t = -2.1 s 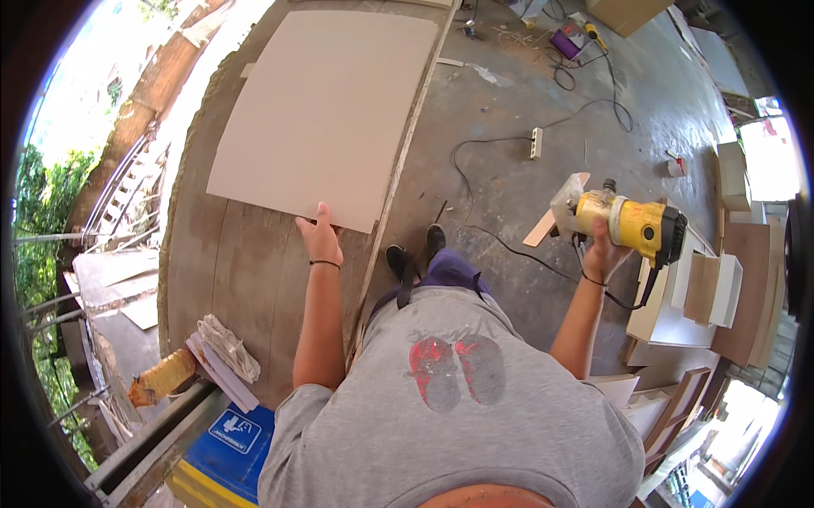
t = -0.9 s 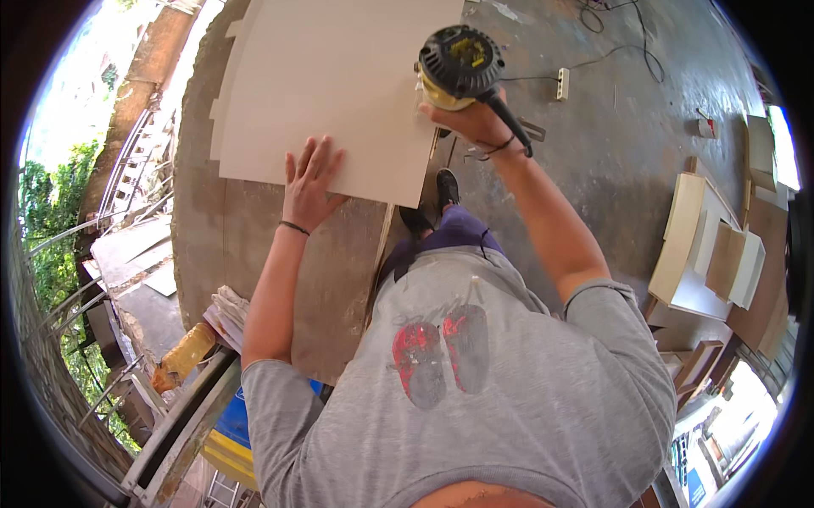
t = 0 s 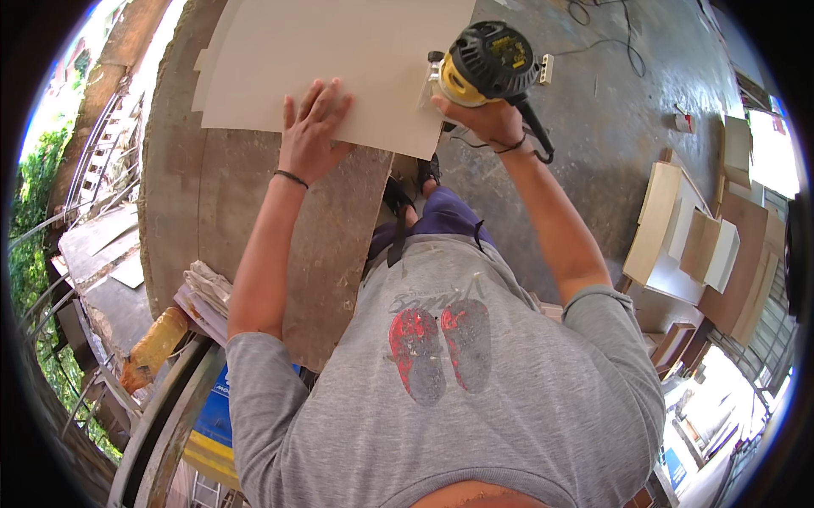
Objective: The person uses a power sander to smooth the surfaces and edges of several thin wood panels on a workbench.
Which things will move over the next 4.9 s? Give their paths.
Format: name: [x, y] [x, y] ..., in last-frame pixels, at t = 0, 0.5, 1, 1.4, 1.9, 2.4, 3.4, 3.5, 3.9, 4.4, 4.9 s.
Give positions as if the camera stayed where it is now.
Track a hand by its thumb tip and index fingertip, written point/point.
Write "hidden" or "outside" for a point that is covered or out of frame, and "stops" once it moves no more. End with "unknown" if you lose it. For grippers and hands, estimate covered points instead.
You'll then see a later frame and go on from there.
yellow and black corded trim router (sander): [478, 71] [460, 130] [467, 189] [552, 161] [474, 51] [479, 69] [529, 150] [505, 142] [463, 139] [490, 46] outside
left hand: [346, 141]/[351, 95] [352, 136]/[348, 91] [362, 137]/[352, 86] [419, 139]/[417, 94] [353, 138]/[367, 87] [367, 133]/[377, 88] [429, 160]/[422, 107] [417, 150]/[405, 100] [376, 59]/[325, 35] unknown
right hand: [435, 106]/[448, 77] [414, 164]/[423, 137] [449, 187]/[457, 154] [493, 169]/[518, 134] [441, 90]/[456, 56] [431, 108]/[439, 81] [471, 163]/[487, 138] [454, 160]/[467, 134] [433, 157]/[438, 129] [446, 73]/[452, 51] [460, 19]/outside

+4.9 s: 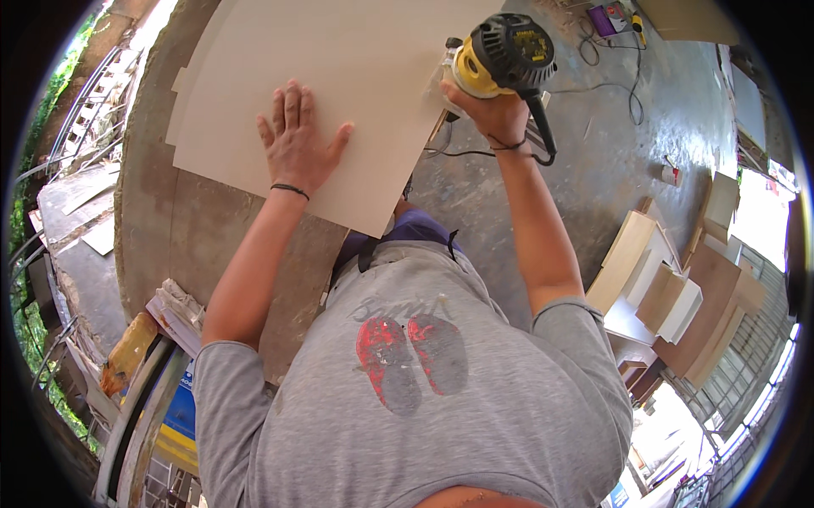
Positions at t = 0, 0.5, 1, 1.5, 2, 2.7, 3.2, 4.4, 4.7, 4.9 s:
yellow and black corded trim router (sander): [496, 61] [517, 5] outside outside [599, 94] [436, 205] [439, 192] outside outside outside
left hand: [344, 125]/[303, 87] [337, 131]/[297, 93] [332, 137]/[294, 97] [335, 140]/[300, 98] [456, 40]/[454, 26] [371, 37]/[358, 8] [376, 39]/[366, 9] [371, 48]/[362, 15] [366, 52]/[359, 18] [368, 53]/[357, 18]
right hand: [442, 89]/[467, 62] [478, 21]/[503, 5] outside outside [548, 92]/[573, 69] [422, 202]/[441, 160] [427, 173]/[432, 146] outside outside outside

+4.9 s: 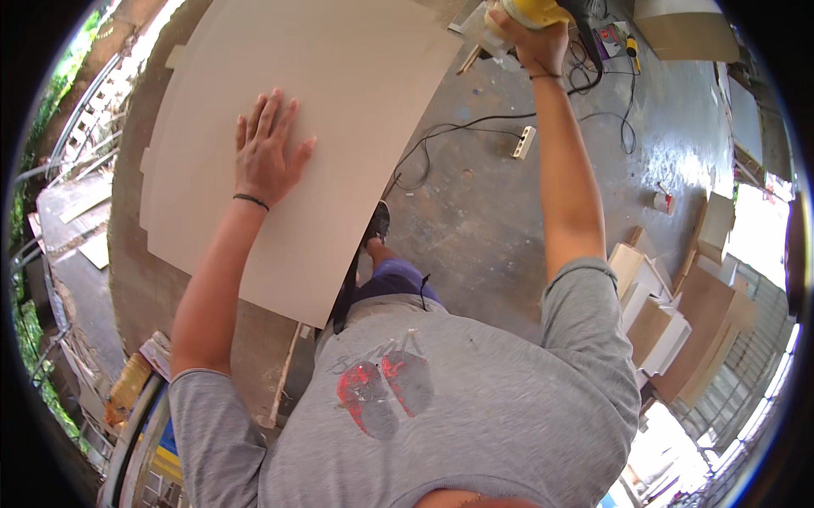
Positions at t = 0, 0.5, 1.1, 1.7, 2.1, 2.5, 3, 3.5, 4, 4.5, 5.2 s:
yellow and black corded trim router (sander): [524, 13] [599, 222] [593, 340] [604, 348] [536, 295] [417, 210] [410, 203] [397, 245] [385, 276] [375, 292] [442, 331]
thin pale wood panel with notched corners: [290, 137] [290, 137] [269, 113] [268, 165] [254, 178] [252, 161] stops
left hand: [306, 138]/[293, 100] [398, 119]/[403, 87] [442, 66]/[435, 50] [381, 275]/[395, 268] [312, 294]/[307, 259] [290, 277]/[272, 229] [291, 269]/[275, 223] [293, 264]/[278, 221] [294, 262]/[279, 217] [295, 261]/[278, 211] [337, 291]/[350, 274]
right hand: [494, 29]/[510, 17] [560, 211]/[592, 200] [580, 325]/[599, 327] [588, 331]/[611, 328] [481, 291]/[521, 262] [370, 244]/[379, 214] [359, 241]/[383, 203] [346, 275]/[369, 241] [342, 296]/[353, 273] [341, 310]/[347, 291] [387, 334]/[407, 315]

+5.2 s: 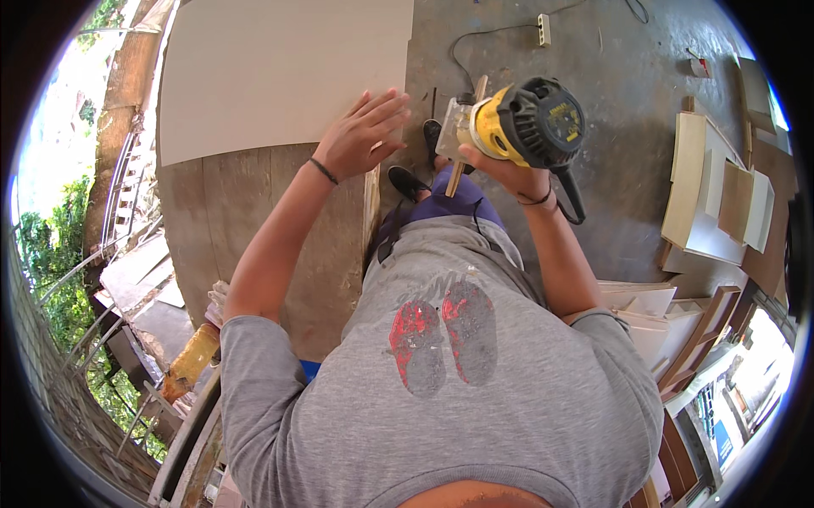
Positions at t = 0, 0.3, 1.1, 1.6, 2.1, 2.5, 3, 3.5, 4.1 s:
yellow and black corded trim router (sander): [521, 124] [468, 61] [433, 77] [459, 137] [445, 85] [434, 5] outside outside outside
left hand: [397, 145]/[405, 120] [361, 144]/[360, 109] [353, 139]/[351, 99] [357, 74]/[325, 49] [364, 69]/[322, 45] [365, 73]/[325, 47] [363, 77]/[326, 49] [361, 83]/[324, 56] unknown
right hand: [462, 153]/[474, 115] [429, 108]/[435, 74] [399, 127]/[402, 98] [421, 164]/[423, 125] [407, 121]/[408, 90] [396, 53]/[401, 24] [399, 25]/outside outside outside

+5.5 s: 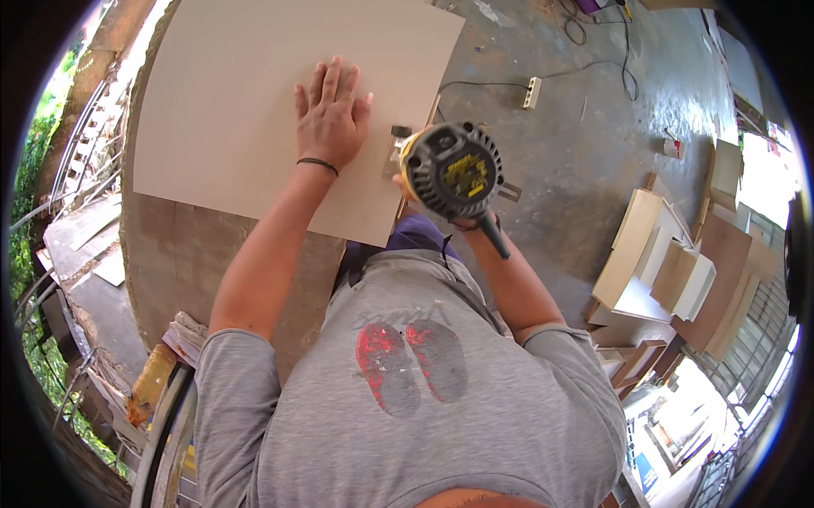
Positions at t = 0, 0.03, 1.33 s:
yellow and black corded trim router (sander): [445, 169] [449, 161] outside
right hand: [408, 183]/[421, 146] [409, 178]/[421, 143] outside

